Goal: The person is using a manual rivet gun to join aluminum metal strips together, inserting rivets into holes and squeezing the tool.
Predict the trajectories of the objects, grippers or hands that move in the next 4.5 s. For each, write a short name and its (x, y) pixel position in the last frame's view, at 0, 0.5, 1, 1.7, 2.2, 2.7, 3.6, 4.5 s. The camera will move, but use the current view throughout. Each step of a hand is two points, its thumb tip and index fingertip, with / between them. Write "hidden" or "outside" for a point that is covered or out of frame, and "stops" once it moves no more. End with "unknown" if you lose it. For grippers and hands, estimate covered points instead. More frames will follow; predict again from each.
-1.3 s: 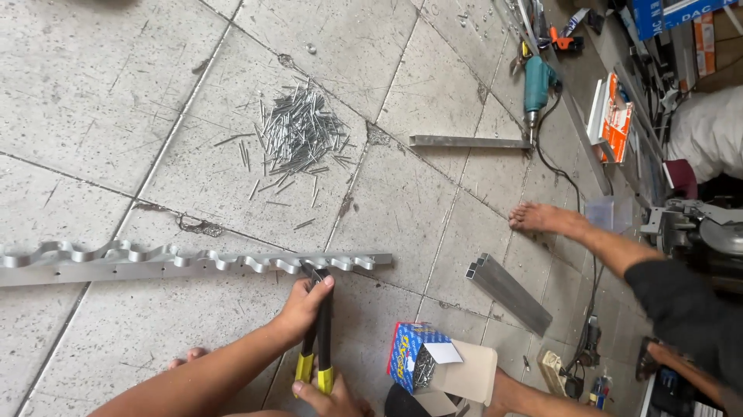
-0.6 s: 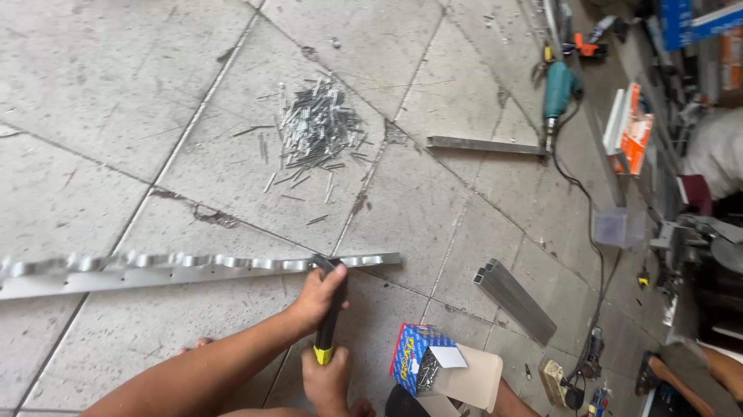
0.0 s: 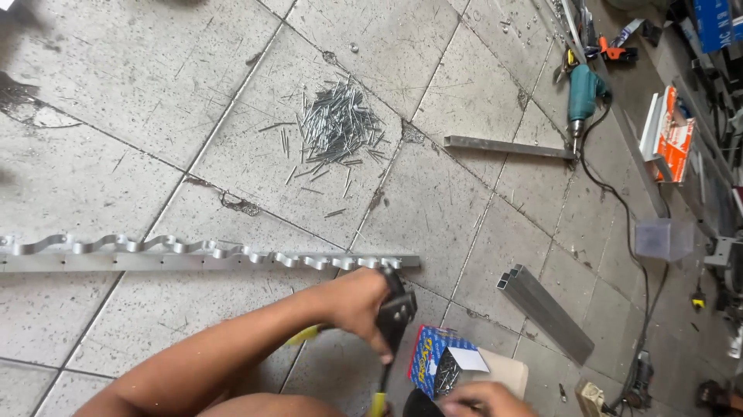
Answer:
black rivet gun with yellow handles: (377, 330) (304, 358) (311, 368) (382, 380) (389, 368) (346, 340) (363, 324) (376, 313)
small silver rivet: hidden hidden hidden (451, 342) (410, 299) hidden hidden hidden
left hand: (382, 356)/(383, 326) (320, 396)/(324, 365) (308, 391)/(334, 359) (377, 392)/(394, 366) (405, 385)/(397, 357) (340, 324)/(328, 327) (280, 332)/(283, 281) (336, 274)/(376, 305)
right hand: (450, 412)/(453, 411) (442, 383)/(449, 368) (469, 387)/(466, 365) (461, 334)/(454, 337) (441, 369)/(419, 325) (351, 388)/(352, 374) (375, 336)/(378, 354) (405, 360)/(412, 346)

